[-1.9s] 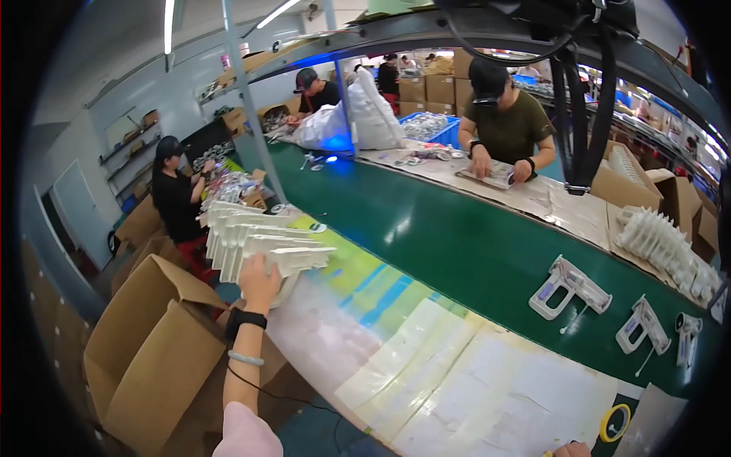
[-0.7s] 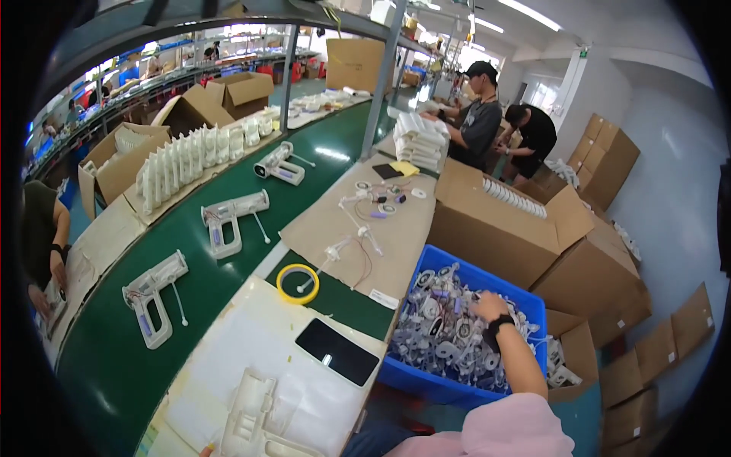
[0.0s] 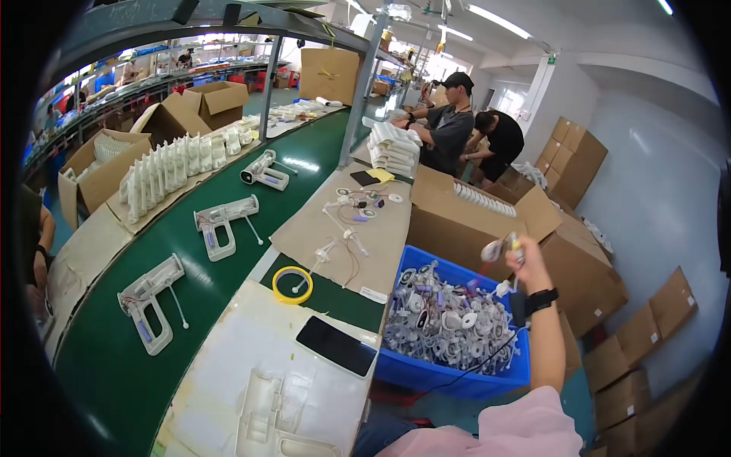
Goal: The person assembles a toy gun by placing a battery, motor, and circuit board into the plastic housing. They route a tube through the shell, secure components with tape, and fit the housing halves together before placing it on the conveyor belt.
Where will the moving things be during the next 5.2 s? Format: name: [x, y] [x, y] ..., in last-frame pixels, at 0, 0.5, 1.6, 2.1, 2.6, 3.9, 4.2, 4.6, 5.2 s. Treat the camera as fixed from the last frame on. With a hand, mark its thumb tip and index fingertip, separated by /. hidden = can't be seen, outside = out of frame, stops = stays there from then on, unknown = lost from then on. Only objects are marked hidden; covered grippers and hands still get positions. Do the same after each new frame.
white toy gun housing half: [268, 423] [259, 435] [272, 437] [272, 437] [272, 437] [297, 445] [273, 433] [271, 438] [272, 439]
wired motor, battery and circuit board assembly: [505, 251] [355, 232] [166, 414] [166, 413] [156, 403] outside stops
left hand: outside outside [142, 407]/[157, 409] [147, 415]/[151, 410] [143, 396]/[139, 387] outside outside outside outside
right hand: [517, 239]/[512, 242] [399, 196]/[374, 174] [145, 377]/[149, 368] [147, 378]/[165, 389] [136, 359]/[154, 370] outside/[258, 455] outside outside outside

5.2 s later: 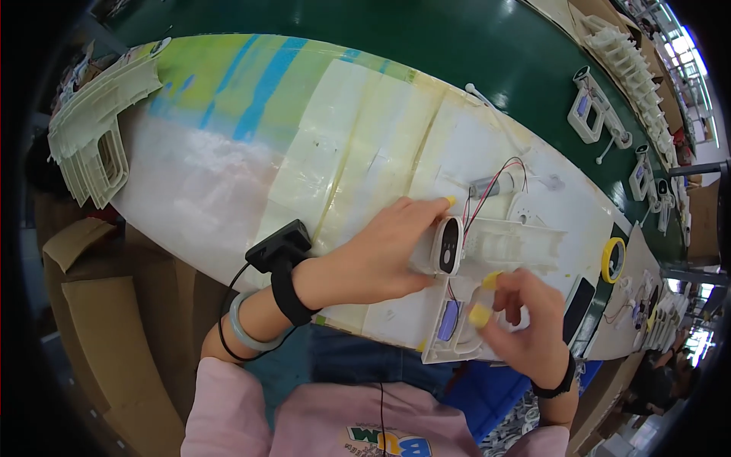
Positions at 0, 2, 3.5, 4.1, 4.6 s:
white toy gun housing half: [485, 265] [473, 265] stops
wired motor, battery and circuit board assembly: [463, 228] [452, 229] [449, 231] stops
left hand: [433, 283]/[456, 204] [433, 266]/[439, 214] [429, 268]/[437, 213] [425, 326]/[426, 300] [437, 340]/[438, 314]
right hand: [469, 322]/[485, 293] [456, 344]/[460, 318] [454, 299]/[459, 271] [472, 307]/[473, 293] [457, 300]/[465, 289]

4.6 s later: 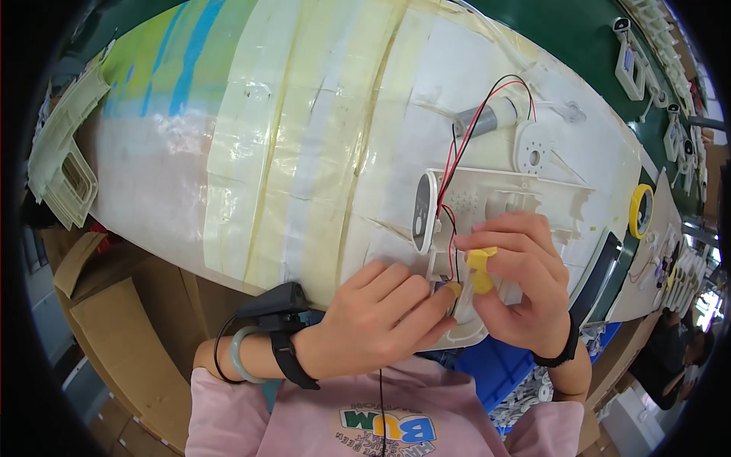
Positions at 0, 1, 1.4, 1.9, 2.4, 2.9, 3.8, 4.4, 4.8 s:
white toy gun housing half: [485, 223] [489, 226] [491, 223] [485, 237] [478, 233] [478, 236] [484, 239] [466, 275] [505, 206]
wired motor, battery and circuit board assembly: [451, 189] [453, 192] [456, 187] [454, 169] [454, 145] [438, 152] [468, 199] [408, 187] [474, 184]
left hand: [447, 320]/[446, 292] [449, 321]/[442, 301] [447, 323]/[448, 294] [442, 321]/[449, 288] [434, 315]/[440, 285] [439, 310]/[443, 279] [442, 310]/[445, 279] [428, 309]/[435, 280] [433, 303]/[442, 273]
right hand: [469, 274]/[478, 266] [476, 268]/[485, 261] [484, 266]/[488, 261] [526, 206]/[537, 182] [550, 140]/[564, 88] [516, 136]/[495, 96] [562, 200]/[557, 166] [305, 67]/[326, 66] [290, 81]/[294, 85]

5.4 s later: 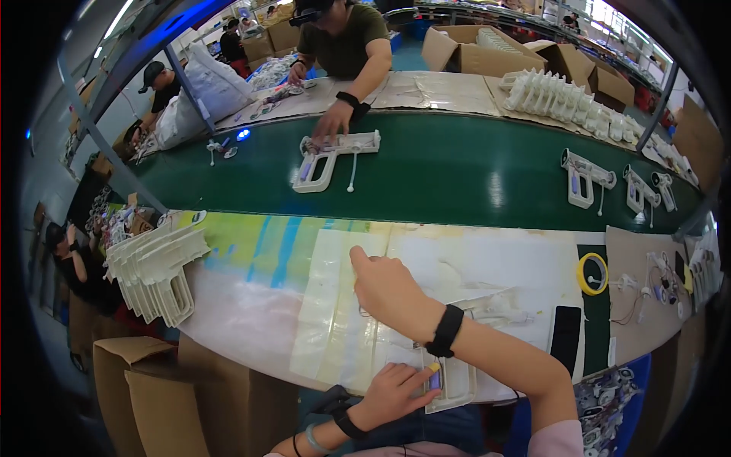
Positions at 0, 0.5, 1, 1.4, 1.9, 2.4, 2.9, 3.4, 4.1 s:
white toy gun housing half: [457, 360] [460, 332] stops
wired motor, battery and circuit board assembly: [432, 348] [470, 372] [467, 358] [454, 327] [444, 316] [439, 315] [446, 317] [475, 328] [507, 320]
left hand: [435, 391]/[433, 371] [447, 312]/[449, 302] [495, 314]/[497, 305] [459, 268]/[459, 268] [438, 250]/[442, 249] [435, 241]/[436, 247] [458, 264]/[461, 248] [507, 274]/[505, 290] [517, 312]/[507, 313]
right hand: [359, 285]/[360, 269] [477, 421]/[488, 406] [486, 367]/[491, 356] [482, 366]/[484, 355] [486, 367]/[488, 357] [485, 370]/[490, 357] [505, 361]/[514, 355] [517, 342]/[530, 336] [530, 333]/[537, 328]

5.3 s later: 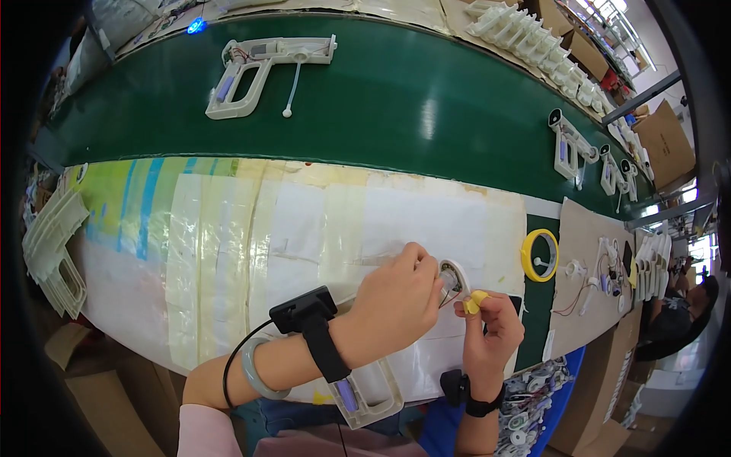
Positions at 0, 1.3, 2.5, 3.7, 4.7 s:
white toy gun housing half: [371, 377] [371, 377] [356, 352] [387, 348] [378, 357]
wired motor, battery and circuit board assembly: [440, 288] [438, 300] [362, 328] [399, 316] [392, 321]
left hand: [439, 287]/[426, 282] [430, 292]/[423, 289] [338, 369]/[344, 363] [371, 343]/[382, 323] [389, 343]/[370, 342]
right hand: [468, 304]/[474, 303] [458, 309]/[458, 289] [393, 346]/[386, 341] [451, 344]/[447, 306] [423, 350]/[423, 328]

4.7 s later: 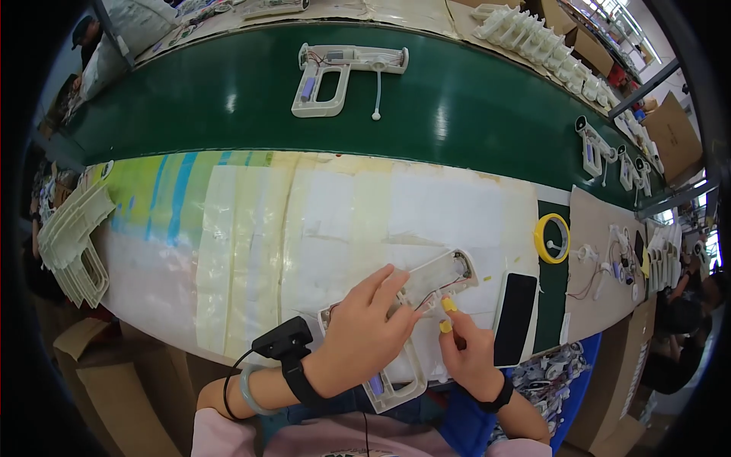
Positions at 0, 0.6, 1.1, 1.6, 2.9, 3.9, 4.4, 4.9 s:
white toy gun housing half: [409, 314] [399, 318] [388, 324] [387, 320] [387, 320] [378, 323] [382, 319] [363, 245]
wired motor, battery and circuit board assembly: [417, 297] [396, 303] [379, 315] [376, 313] [377, 312] [374, 306] [379, 302] [355, 231]
left hand: [415, 315]/[398, 314] [375, 322]/[371, 310] [351, 337]/[347, 330] [346, 323]/[345, 313] [348, 324]/[340, 314] [327, 312]/[316, 296] [345, 297]/[343, 288] [236, 233]/[236, 229]
right hand: [446, 328]/[445, 306] [434, 355]/[442, 350] [394, 375]/[415, 371] [377, 368]/[398, 370] [379, 367]/[394, 361] [377, 379]/[387, 366] [369, 355]/[391, 335] [365, 305]/[390, 282]

